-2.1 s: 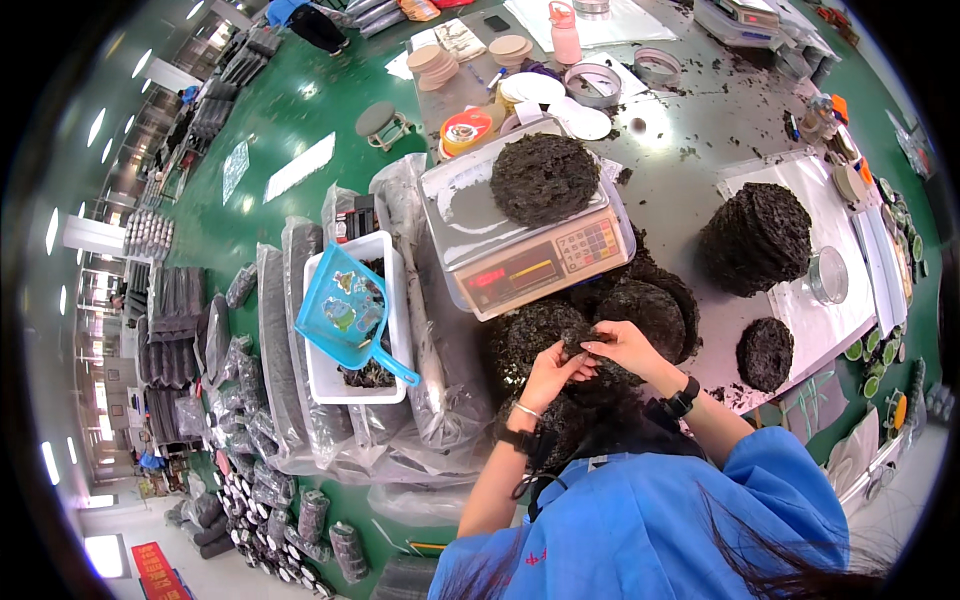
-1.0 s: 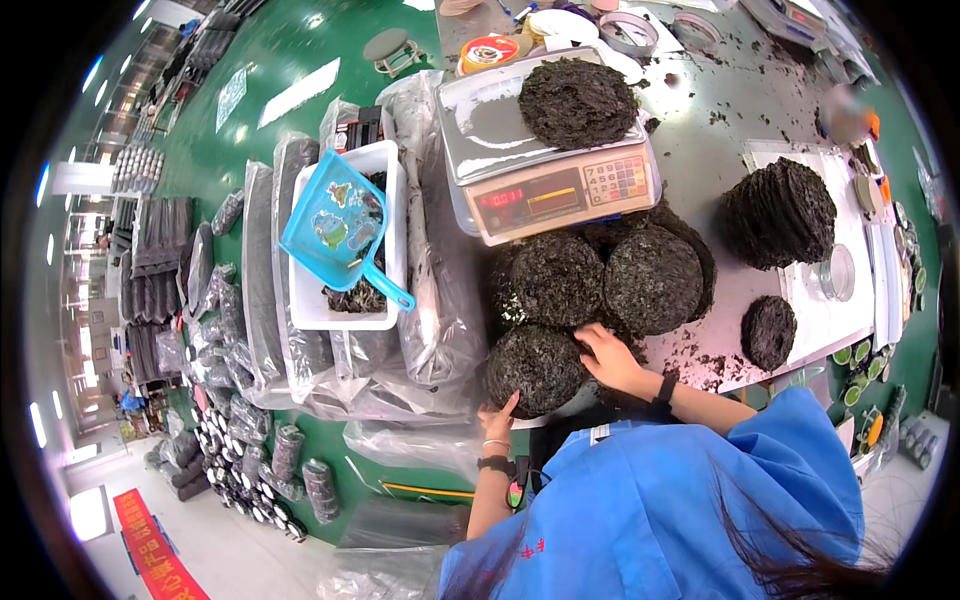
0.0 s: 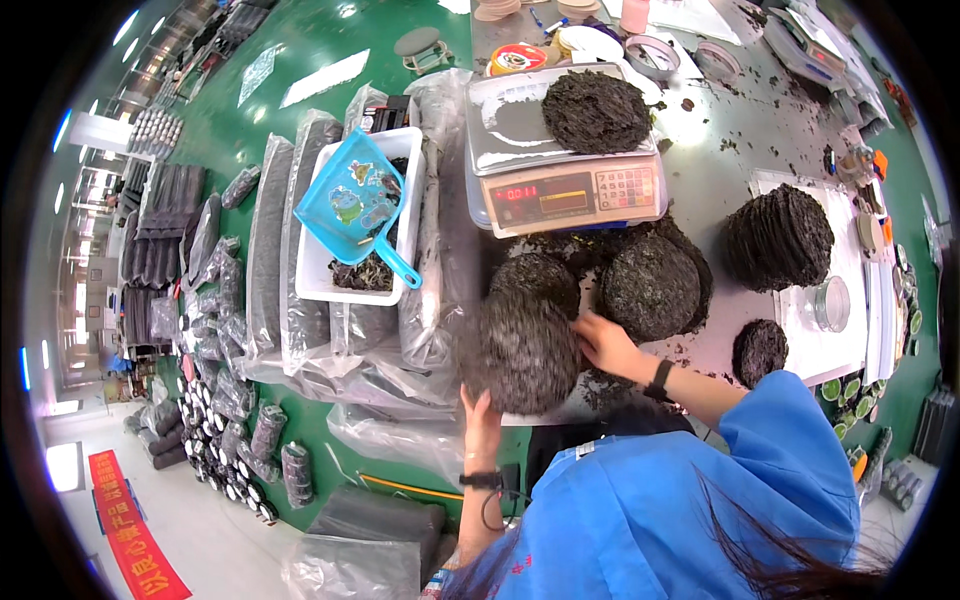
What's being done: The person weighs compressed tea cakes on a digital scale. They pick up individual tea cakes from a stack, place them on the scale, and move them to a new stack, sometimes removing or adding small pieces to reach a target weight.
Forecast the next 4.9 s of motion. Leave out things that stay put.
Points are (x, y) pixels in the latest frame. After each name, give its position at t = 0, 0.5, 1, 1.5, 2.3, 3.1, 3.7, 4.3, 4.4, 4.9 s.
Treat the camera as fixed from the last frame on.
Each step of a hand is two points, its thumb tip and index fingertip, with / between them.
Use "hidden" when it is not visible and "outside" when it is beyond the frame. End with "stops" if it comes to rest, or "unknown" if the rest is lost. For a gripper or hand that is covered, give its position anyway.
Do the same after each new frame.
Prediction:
dark round tea cake: (595, 112) (595, 112) (595, 112) (595, 112) (729, 261) (763, 351) stops
dark round tea cake: (521, 354) (534, 288) stops
dark round tea cake: (650, 288) (650, 288) (650, 288) (650, 288) (650, 288) (650, 288) (617, 276) (511, 276) (509, 281) (534, 267)
dark round tea cake: hidden hidden hidden hidden hidden hidden hidden (611, 277) (611, 278) (609, 141)
left hand: (486, 397)/(466, 377) (510, 329)/(481, 339) (479, 371)/(479, 359) (488, 352)/(489, 342) (604, 320)/(600, 298) (630, 337)/(650, 296) (615, 324)/(625, 295) (458, 302)/(452, 292) (457, 308)/(451, 297) (471, 302)/(479, 285)
right hand: (586, 346)/(575, 329) (612, 388)/(608, 365) (616, 99)/(633, 84) (615, 205)/(616, 163) (728, 312)/(735, 284) (697, 321)/(719, 308) (658, 320)/(680, 297) (621, 328)/(619, 297) (622, 323)/(619, 298) (677, 159)/(681, 157)

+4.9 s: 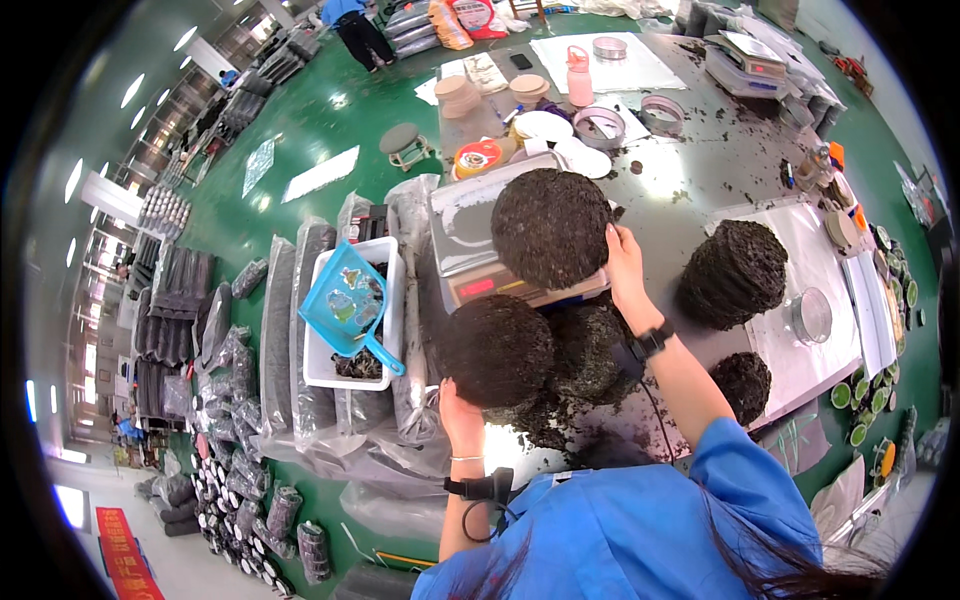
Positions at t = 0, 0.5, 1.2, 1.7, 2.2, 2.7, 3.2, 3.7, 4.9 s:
dark round tea cake: (495, 351) (483, 345) (429, 356) (478, 355) (472, 370) (490, 361) (482, 324) hidden hidden
dark round tea cake: (552, 228) (538, 229) (538, 229) (538, 229) (538, 229) (538, 229) (547, 223) (740, 351) (740, 385)
dark round tea cake: (583, 349) (583, 349) (583, 349) (583, 349) (579, 349) (569, 331) (479, 271) (505, 233) (505, 233)
left hand: (448, 385)/(454, 370) (495, 362)/(491, 353) (429, 361)/(423, 357) (483, 365)/(480, 356) (462, 382)/(458, 377) (497, 378)/(501, 361) (449, 307)/(425, 296) (491, 283)/(455, 276) (554, 440)/(552, 421)
right hand: (610, 232)/(616, 227) (513, 375)/(509, 357) (563, 213)/(587, 188) (526, 376)/(530, 362) (581, 397)/(575, 374) (613, 329)/(610, 327) (581, 254)/(568, 247) (768, 388)/(763, 378) (612, 404)/(609, 391)

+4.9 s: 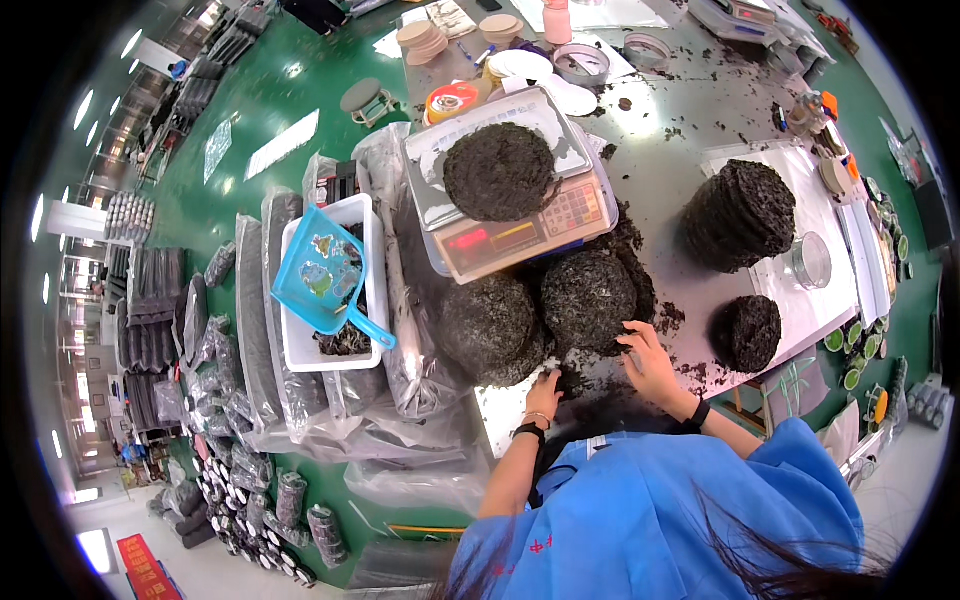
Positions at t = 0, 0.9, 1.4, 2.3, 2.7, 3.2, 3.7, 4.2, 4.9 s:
dark round tea cake: (498, 172) (498, 172) (498, 172) (637, 224) (750, 321) (749, 332) stops
dark round tea cake: (588, 300) (588, 300) (588, 300) (588, 300) (588, 300) (588, 300) (587, 294) (530, 285) (495, 312)
left hand: (560, 393)/(557, 373) (503, 157)/(462, 144) (442, 262)/(420, 249) (513, 318)/(502, 302) (592, 341)/(576, 304) (595, 357)/(599, 310) (608, 346)/(594, 301) (517, 308)/(509, 301) (479, 335)/(473, 325)
right hand: (628, 356)/(624, 342) (623, 335)/(619, 323) (570, 246)/(569, 235) (676, 274)/(682, 266) (758, 362)/(758, 357) (750, 356)/(777, 351) (610, 325)/(624, 296) (597, 342)/(604, 306) (600, 333)/(593, 320)

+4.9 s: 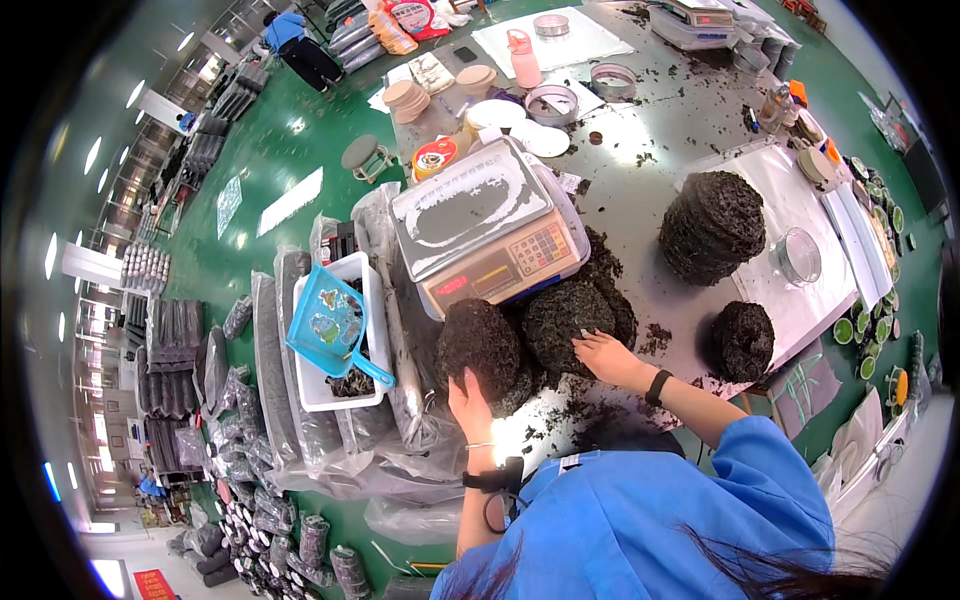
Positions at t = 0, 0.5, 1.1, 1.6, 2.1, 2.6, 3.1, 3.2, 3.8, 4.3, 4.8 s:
dark round tea cake: (480, 348) (480, 340) (481, 345) (488, 321) hidden hidden hidden hidden hidden hidden hidden
dark round tea cake: (569, 324) (569, 324) (573, 326) (555, 309) (481, 236) (486, 225) stops
dark round tea cake: hidden hidden hidden hidden (569, 329) (567, 328) (483, 367) (481, 370) (479, 368) (480, 364) (478, 356)
dark round tea cake: hidden hidden hidden hidden hidden hidden (575, 323) (575, 323) (574, 328) (568, 326) (480, 336)
left hand: (467, 369)/(463, 362) (471, 364)/(466, 356) (470, 368)/(460, 366) (484, 353)/(493, 339) (453, 264)/(442, 248) (505, 348)/(485, 333) (467, 387)/(462, 377) (462, 389)/(456, 379) (464, 385)/(459, 376) (470, 382)/(462, 373) (463, 372)/(452, 357)
right hand: (586, 360)/(579, 349) (553, 380)/(554, 342) (564, 364)/(561, 353) (624, 295)/(620, 300) (571, 355)/(575, 332) (601, 333)/(599, 323) (579, 369)/(571, 342) (585, 365)/(576, 343) (591, 365)/(584, 352) (621, 323)/(621, 320) (547, 277)/(541, 267)

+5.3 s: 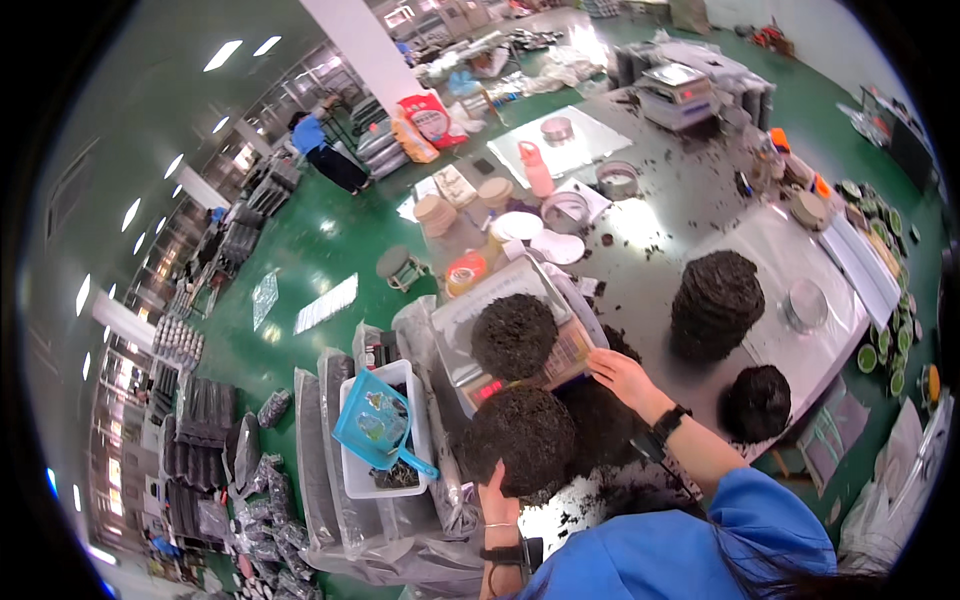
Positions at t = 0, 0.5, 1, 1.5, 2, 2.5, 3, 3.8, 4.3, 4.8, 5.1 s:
dark round tea cake: (514, 336) (531, 334) (764, 403) stops
dark round tea cake: hidden hidden hidden hidden (481, 455) (497, 439) (461, 475) (507, 462) (505, 458) (522, 470) (523, 470)
dark round tea cake: (519, 439) (503, 451) (535, 439) (554, 433) (523, 326) (502, 320) stops
left hand: (500, 465)/(495, 453) (480, 477)/(477, 467) (507, 460)/(505, 451) (532, 463)/(522, 448) (474, 473)/(463, 463) (514, 449)/(508, 447) (462, 477)/(453, 471) (503, 459)/(504, 452) (495, 462)/(499, 455) (499, 466)/(504, 460) (511, 468)/(506, 465)
right hand: (606, 355)/(594, 352) (577, 351)/(559, 347) (783, 420)/(780, 416) (607, 422)/(617, 400) (564, 311)/(572, 311) (518, 455)/(519, 445) (551, 320)/(547, 296) (539, 481)/(558, 464) (534, 483)/(541, 469) (543, 323)/(521, 298) (562, 369)/(556, 351)

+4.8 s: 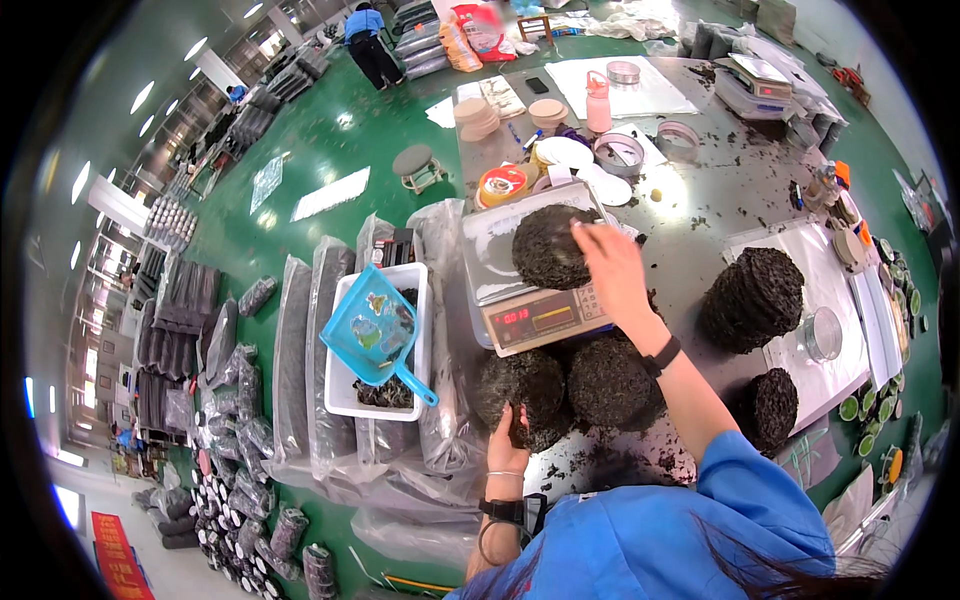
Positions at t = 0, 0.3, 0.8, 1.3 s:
dark round tea cake: (557, 247) (557, 247) (567, 255) (760, 387)
left hand: (505, 407)/(510, 401) (518, 413)/(511, 407) (515, 418)/(466, 406) (559, 433)/(542, 412)
right hand: (602, 263)/(588, 229) (599, 317)/(598, 296) (584, 278)/(587, 281) (759, 425)/(763, 422)

